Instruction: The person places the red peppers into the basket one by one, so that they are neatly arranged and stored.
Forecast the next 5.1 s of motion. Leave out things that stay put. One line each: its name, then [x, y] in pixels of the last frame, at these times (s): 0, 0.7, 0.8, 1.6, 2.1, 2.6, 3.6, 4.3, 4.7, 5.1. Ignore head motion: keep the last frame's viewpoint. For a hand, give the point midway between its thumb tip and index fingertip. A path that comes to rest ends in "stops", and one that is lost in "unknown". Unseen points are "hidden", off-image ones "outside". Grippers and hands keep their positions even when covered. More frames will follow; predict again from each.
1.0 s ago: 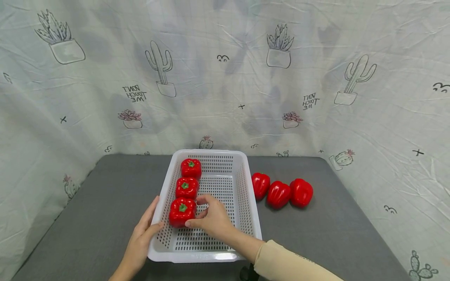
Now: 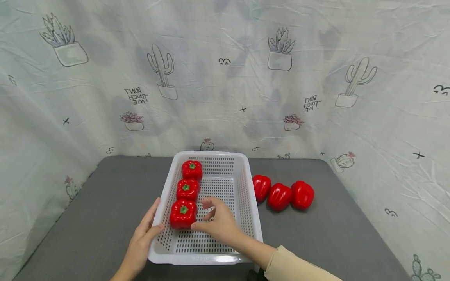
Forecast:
right hand: [193, 216] [226, 219] [235, 215] [307, 196] [323, 186] [318, 190] [310, 194] [305, 191] [306, 192] [310, 191]

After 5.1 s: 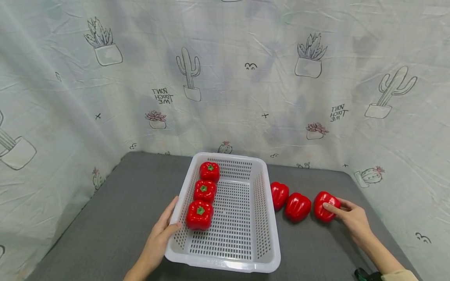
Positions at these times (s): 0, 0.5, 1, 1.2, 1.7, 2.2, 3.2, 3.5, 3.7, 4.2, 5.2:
red bell pepper: [326, 207] [330, 202] [316, 193] [307, 184] [264, 171] [246, 173] [236, 173] [234, 173] [232, 173] [230, 175] [229, 180]
right hand: [332, 204] [333, 196] [319, 188] [309, 180] [267, 167] [246, 169] [236, 172] [234, 172] [232, 172] [229, 173] [229, 178]

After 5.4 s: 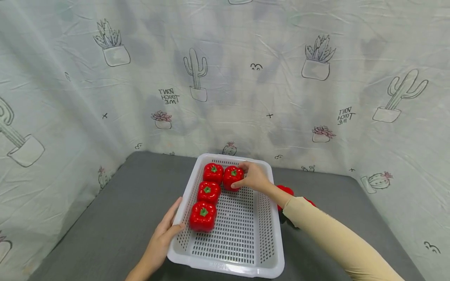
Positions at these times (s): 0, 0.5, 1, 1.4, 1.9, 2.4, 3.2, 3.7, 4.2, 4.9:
right hand: [232, 177] [238, 171] [268, 167] [299, 183] [316, 195] [315, 197] [306, 205] [306, 206] [305, 205] [306, 201]

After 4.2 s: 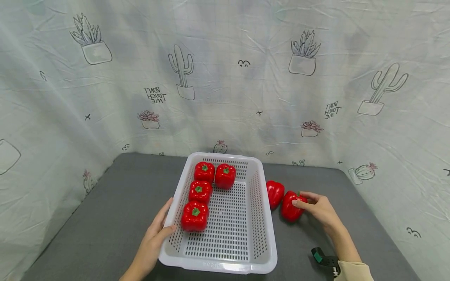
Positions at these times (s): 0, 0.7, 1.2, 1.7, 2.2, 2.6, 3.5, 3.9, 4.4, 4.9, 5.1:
red bell pepper: [293, 206] [296, 203] [296, 202] [298, 198] [299, 195] [299, 191] [267, 186] [245, 188] [231, 189] [225, 193] [223, 195]
right hand: [295, 199] [297, 196] [298, 195] [300, 192] [301, 189] [302, 185] [266, 183] [242, 185] [228, 185] [222, 189] [220, 191]

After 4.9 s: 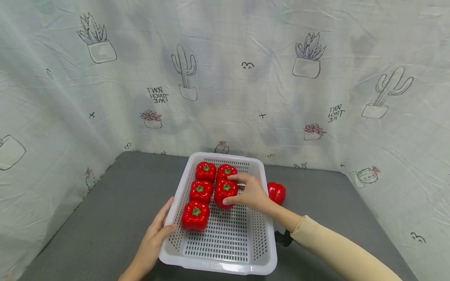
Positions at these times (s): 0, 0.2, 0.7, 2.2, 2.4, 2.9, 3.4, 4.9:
right hand: [223, 189] [221, 192] [220, 194] [222, 192] [222, 191] [229, 184] [273, 177] [277, 192]

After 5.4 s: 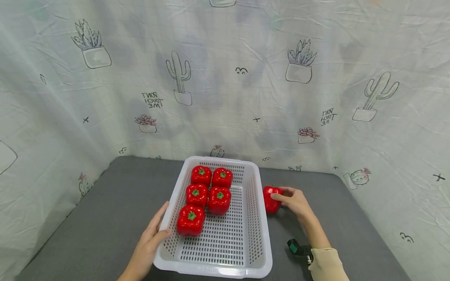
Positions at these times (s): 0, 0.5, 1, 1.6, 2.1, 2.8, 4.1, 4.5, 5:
red bell pepper: [271, 200] [277, 195] [282, 185] [275, 182] [248, 197] [226, 220] [218, 225] stops
right hand: [275, 193] [280, 188] [285, 180] [279, 178] [250, 194] [224, 218] [217, 224] stops

